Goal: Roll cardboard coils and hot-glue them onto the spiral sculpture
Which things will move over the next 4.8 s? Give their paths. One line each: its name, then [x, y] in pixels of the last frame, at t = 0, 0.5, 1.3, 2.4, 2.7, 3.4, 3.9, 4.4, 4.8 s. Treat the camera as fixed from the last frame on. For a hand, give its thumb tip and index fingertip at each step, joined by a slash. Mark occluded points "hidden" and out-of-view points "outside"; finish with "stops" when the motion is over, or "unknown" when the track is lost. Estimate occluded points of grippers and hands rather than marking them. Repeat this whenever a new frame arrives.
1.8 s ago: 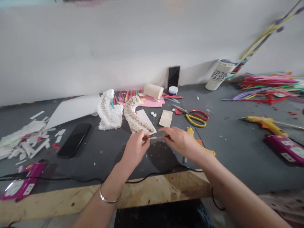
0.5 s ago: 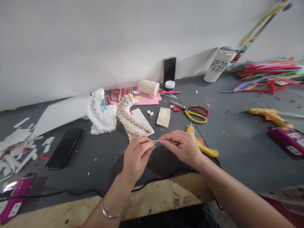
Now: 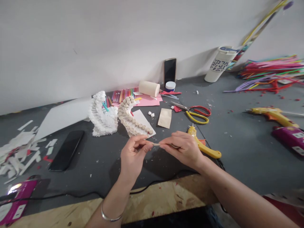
small beige cardboard strip coil: [156, 144] [155, 142] [152, 143] [154, 143] [152, 142] [151, 140] [152, 142] [153, 144] [155, 146]
left hand: [152, 143]/[149, 140] [151, 143]/[151, 144] [149, 141]/[148, 143] [151, 141]/[149, 142] [150, 140]/[149, 142] [150, 141]/[151, 141] [150, 142]/[151, 142] [151, 143]/[151, 146] [154, 146]/[151, 147]

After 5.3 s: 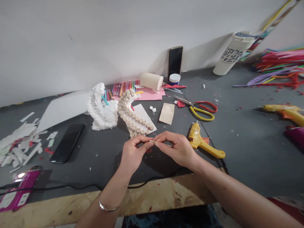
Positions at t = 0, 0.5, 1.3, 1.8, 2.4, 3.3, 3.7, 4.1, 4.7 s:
small beige cardboard strip coil: [153, 142] [153, 147] [156, 145] [157, 150] [157, 148] [157, 146] [155, 146] [155, 144] [160, 135]
left hand: [154, 142]/[152, 142] [158, 149]/[149, 149] [160, 149]/[156, 143] [152, 151]/[153, 156] [157, 148]/[157, 149] [157, 147]/[157, 147] [154, 148]/[154, 150] [158, 146]/[157, 144] [154, 136]/[155, 142]
right hand: [157, 143]/[156, 146] [157, 146]/[155, 149] [157, 145]/[158, 150] [156, 151]/[160, 155] [157, 147]/[163, 152] [159, 146]/[163, 149] [156, 147]/[159, 150] [156, 144]/[159, 148] [157, 139]/[160, 140]

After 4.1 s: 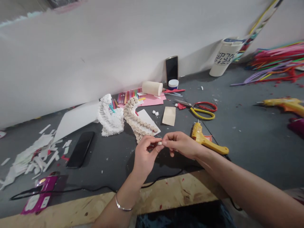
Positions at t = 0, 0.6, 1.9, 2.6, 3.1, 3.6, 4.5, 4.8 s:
small beige cardboard strip coil: [160, 143] [164, 135] [163, 133] [165, 137] stops
left hand: [163, 145]/[162, 143] [159, 137]/[160, 142] [163, 135]/[164, 134] [163, 136]/[164, 138] [168, 138]/[168, 136] [165, 137]/[166, 138] [166, 137]/[167, 138] [164, 138]/[164, 141]
right hand: [161, 143]/[165, 147] [162, 139]/[165, 140] [163, 135]/[166, 138] [165, 137]/[168, 142] [165, 138]/[169, 141] [167, 138]/[169, 141] [166, 138]/[169, 141] [164, 138]/[167, 140]

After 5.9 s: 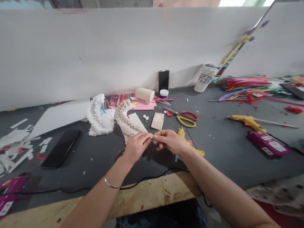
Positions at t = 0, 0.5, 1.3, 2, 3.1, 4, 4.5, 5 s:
small beige cardboard strip coil: [153, 137] [153, 134] [149, 128] [142, 138] [146, 138] [146, 138] [146, 139] [142, 138]
yellow hot glue gun: [183, 137] [183, 137] [183, 137] [193, 133] [170, 151] [170, 152] [170, 152] [173, 148]
left hand: [152, 138]/[154, 137] [153, 135]/[153, 132] [149, 131]/[149, 130] [143, 139]/[143, 143] [146, 140]/[146, 140] [146, 140]/[146, 140] [146, 141]/[146, 140] [144, 139]/[144, 143]
right hand: [153, 136]/[155, 140] [154, 134]/[154, 136] [175, 135]/[175, 130] [189, 140]/[182, 139] [163, 155]/[168, 160] [161, 156]/[168, 160] [162, 156]/[167, 161] [165, 151]/[170, 157]

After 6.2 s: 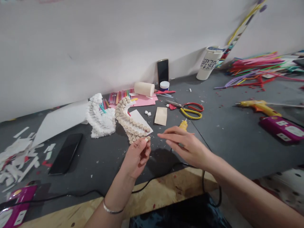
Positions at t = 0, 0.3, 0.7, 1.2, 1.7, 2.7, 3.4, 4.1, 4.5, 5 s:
small beige cardboard strip coil: [147, 140] [149, 139] [149, 139] [150, 139] [152, 141] hidden [151, 141] [156, 142] [154, 141] [151, 140]
yellow hot glue gun: [184, 127] [184, 127] [184, 127] [184, 127] [184, 127] [184, 127] [184, 127] [184, 127] [185, 133] [186, 138]
right hand: [171, 140]/[159, 136] [162, 144]/[150, 140] [161, 145]/[150, 140] [161, 143]/[152, 140] [162, 142]/[153, 142] [165, 144]/[156, 143] [166, 139]/[158, 138] [166, 137]/[158, 137] [186, 141]/[188, 133] [181, 145]/[182, 151]

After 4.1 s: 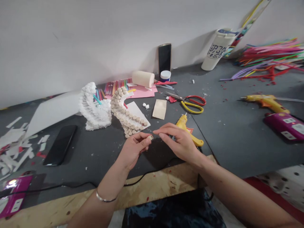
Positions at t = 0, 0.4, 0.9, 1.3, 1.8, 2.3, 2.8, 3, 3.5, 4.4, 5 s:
small beige cardboard strip coil: [151, 137] [149, 136] [146, 135] [145, 135] [145, 135] [144, 135] [145, 135] [145, 135] [143, 133] [147, 137] [151, 141]
yellow hot glue gun: [184, 128] [183, 128] [183, 134] [177, 141] [176, 141] [177, 142] [176, 144] [177, 144] [177, 144] [177, 128] [177, 128]
left hand: [152, 139]/[150, 138] [150, 138]/[149, 136] [148, 136]/[146, 134] [147, 136]/[146, 133] [147, 136]/[145, 134] [147, 136]/[145, 134] [147, 135]/[146, 134] [146, 136]/[145, 134] [144, 135]/[143, 133] [147, 137]/[148, 137] [151, 141]/[153, 142]
right hand: [161, 132]/[154, 133] [182, 136]/[186, 128] [177, 142]/[178, 148] [169, 149]/[173, 155] [168, 147]/[175, 155] [168, 149]/[166, 150] [167, 152]/[168, 152] [168, 152]/[171, 155] [169, 151]/[173, 155] [183, 135]/[173, 129] [163, 137]/[154, 140]

